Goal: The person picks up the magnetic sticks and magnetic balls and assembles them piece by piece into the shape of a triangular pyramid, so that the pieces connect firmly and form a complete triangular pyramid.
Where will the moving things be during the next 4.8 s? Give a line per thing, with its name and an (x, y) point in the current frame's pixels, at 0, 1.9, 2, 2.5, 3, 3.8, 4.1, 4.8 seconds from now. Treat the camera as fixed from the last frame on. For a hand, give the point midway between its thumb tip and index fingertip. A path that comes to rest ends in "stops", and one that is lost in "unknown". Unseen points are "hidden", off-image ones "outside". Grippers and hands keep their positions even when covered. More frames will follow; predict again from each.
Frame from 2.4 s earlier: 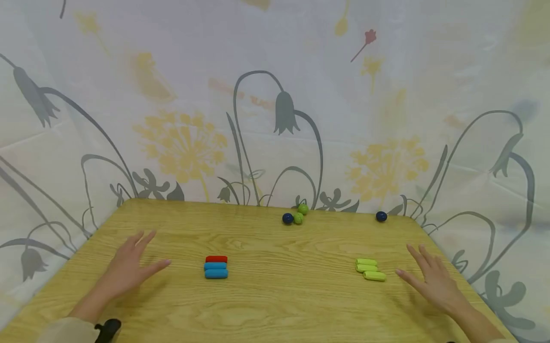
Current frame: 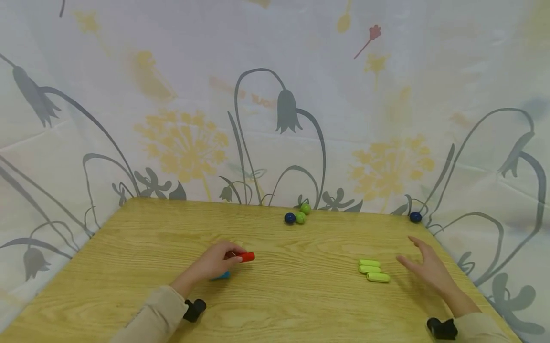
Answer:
red magnetic stick: (244, 257) (282, 299) stops
dark blue magnetic ball: (416, 217) hidden (406, 210) (383, 210) (363, 223) (337, 254) (324, 265) (300, 279)
left hand: (247, 256) (285, 302) (285, 302) (286, 299) stops

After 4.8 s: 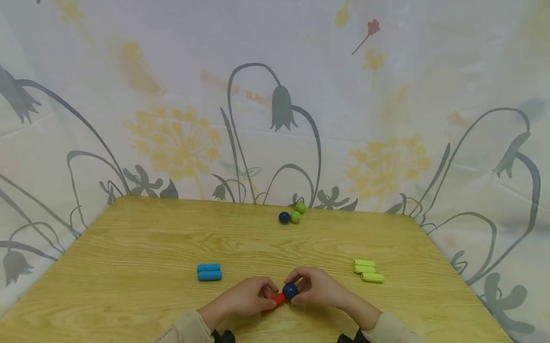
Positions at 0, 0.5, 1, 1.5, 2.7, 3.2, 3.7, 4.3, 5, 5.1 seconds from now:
red magnetic stick: (276, 300) (270, 310) (270, 310) (271, 309) (271, 308) (271, 309) (274, 322) (280, 325) stops
dark blue magnetic ball: (290, 292) (282, 292) (282, 291) (282, 290) (282, 290) (281, 290) (275, 296) (274, 300) stops
yellow-green magnetic stick: (372, 277) (372, 277) (372, 277) (372, 277) (332, 295) (304, 294) (293, 292) stops
left hand: (280, 297) (285, 292) (285, 292) (284, 292) (284, 291) (285, 292) (283, 294) (280, 307) stops
right hand: (290, 292) (317, 283) (353, 282) (371, 279) (328, 294) (301, 292) (295, 290) (301, 265) (301, 222) (301, 219)

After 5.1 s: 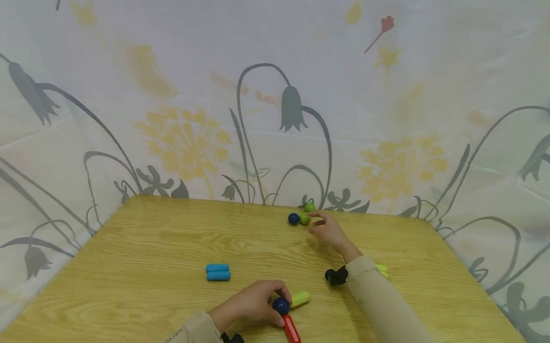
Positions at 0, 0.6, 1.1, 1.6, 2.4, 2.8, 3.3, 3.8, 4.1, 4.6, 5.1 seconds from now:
red magnetic stick: (291, 330) (291, 329) (292, 329) (292, 327) (297, 321) stops
green magnetic ball: (304, 219) (305, 232) (310, 259) (318, 287) (305, 281) (289, 278) stops
yellow-green magnetic stick: (299, 299) (300, 300) (300, 300) (301, 299) (293, 292) (284, 294) stops
yellow-green magnetic stick: (384, 275) (384, 275) (384, 275) (384, 275) (384, 275) (384, 275) (376, 279) (353, 283) (333, 282) (310, 282) (302, 286)
right hand: (310, 221) (308, 228) (311, 258) (320, 287) (337, 268) (366, 272) (377, 279) (355, 283) (334, 281) (312, 281) (306, 282)

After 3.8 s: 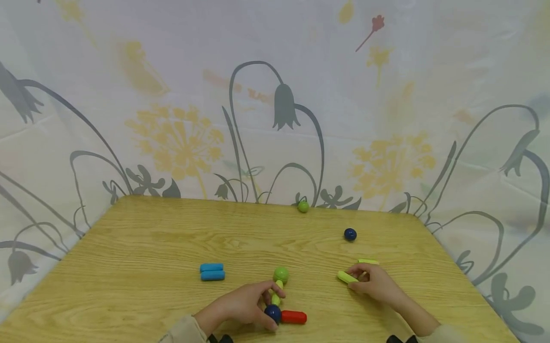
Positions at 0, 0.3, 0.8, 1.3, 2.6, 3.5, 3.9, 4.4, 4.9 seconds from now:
red magnetic stick: (294, 317) (294, 317) (294, 318) (294, 317) (294, 317) (289, 312) (289, 311) stops
dark blue magnetic ball: (272, 314) (272, 314) (273, 314) (272, 315) (272, 315) (269, 305) (271, 303) stops
dark blue magnetic ball: (350, 234) (350, 234) (350, 234) (350, 234) hidden (363, 279) (333, 290) (320, 289) (319, 286)
yellow-green magnetic stick: (347, 278) (328, 278) (305, 279) (297, 282) (301, 281) stops
right hand: (348, 279) (328, 277) (307, 278) (301, 279) unknown

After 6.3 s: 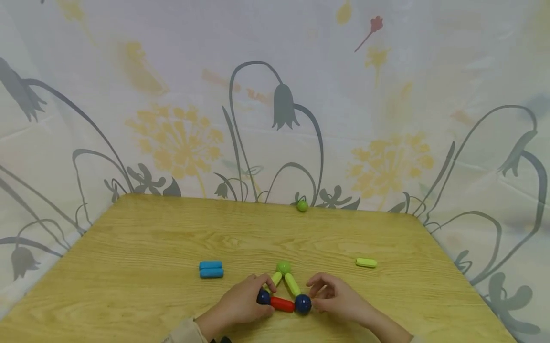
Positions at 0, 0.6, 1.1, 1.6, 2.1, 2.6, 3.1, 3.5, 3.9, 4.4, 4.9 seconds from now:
yellow-green magnetic stick: (366, 262) (366, 262) (366, 262) (366, 262) (365, 263) (345, 270) (320, 277) (305, 286) stops
light blue magnetic stick: (211, 265) (211, 265) (211, 265) (211, 265) (211, 265) (211, 265) (211, 265) (211, 264) (212, 264) (214, 258) (225, 259)
left hand: (277, 301) (281, 305) (281, 301) (276, 297) (263, 290) (226, 266) (217, 262) (216, 261) (217, 261) (218, 256) (229, 257)
right hand: (311, 291) (315, 296) (313, 293) (359, 262) (365, 263) (348, 272) (322, 280) (307, 289) (304, 299) stops

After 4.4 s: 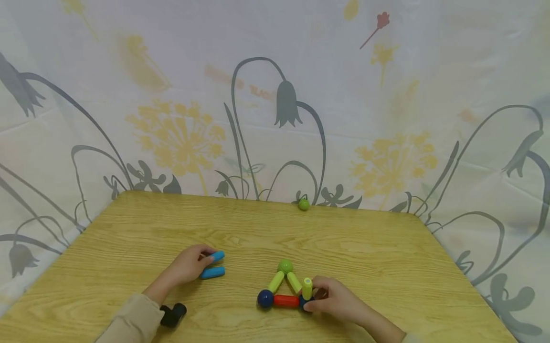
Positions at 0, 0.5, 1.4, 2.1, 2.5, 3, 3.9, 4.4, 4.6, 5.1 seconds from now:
red magnetic stick: (286, 301) (286, 301) (286, 301) (286, 301) (286, 303) (294, 303) (307, 295) (305, 292) (305, 292) (300, 292)
dark blue magnetic ball: (266, 299) (266, 299) (266, 299) (266, 299) (265, 307) (277, 316) (306, 328) (304, 326) (304, 327) (308, 323)
dark blue magnetic ball: (306, 303) (306, 303) (305, 302) (305, 303) (305, 301) (309, 293) (305, 285) (303, 283) (303, 283) (295, 279)
green magnetic ball: (285, 266) (285, 266) (285, 266) (285, 266) (279, 269) (273, 275) (270, 297) (269, 297) (269, 297) (267, 305)
yellow-green magnetic stick: (276, 281) (276, 281) (276, 281) (276, 281) (272, 281) (275, 293) (287, 312) stops
yellow-green magnetic stick: (294, 282) (294, 282) (294, 282) (294, 282) (290, 283) (290, 282) (289, 290) stops
yellow-green magnetic stick: (307, 288) (307, 288) (307, 288) (307, 288) (304, 286) (308, 282) (310, 278) (307, 277) (307, 277) (301, 274)
light blue magnetic stick: (215, 257) (227, 258) (258, 276) (273, 287) (273, 289) (282, 297) (305, 308) stops
light blue magnetic stick: (212, 272) (212, 272) (212, 272) (212, 272) (212, 272) (214, 271) (230, 271) (265, 279) (273, 284) (277, 291)
left hand: (219, 255) (230, 256) (262, 274) (276, 281) (270, 280) (232, 266) (237, 267) (269, 274) (277, 278) (282, 287)
right hand: (305, 299) (303, 299) (302, 297) (302, 297) (304, 297) (305, 290) (303, 284) (302, 280) (302, 279) (298, 274)

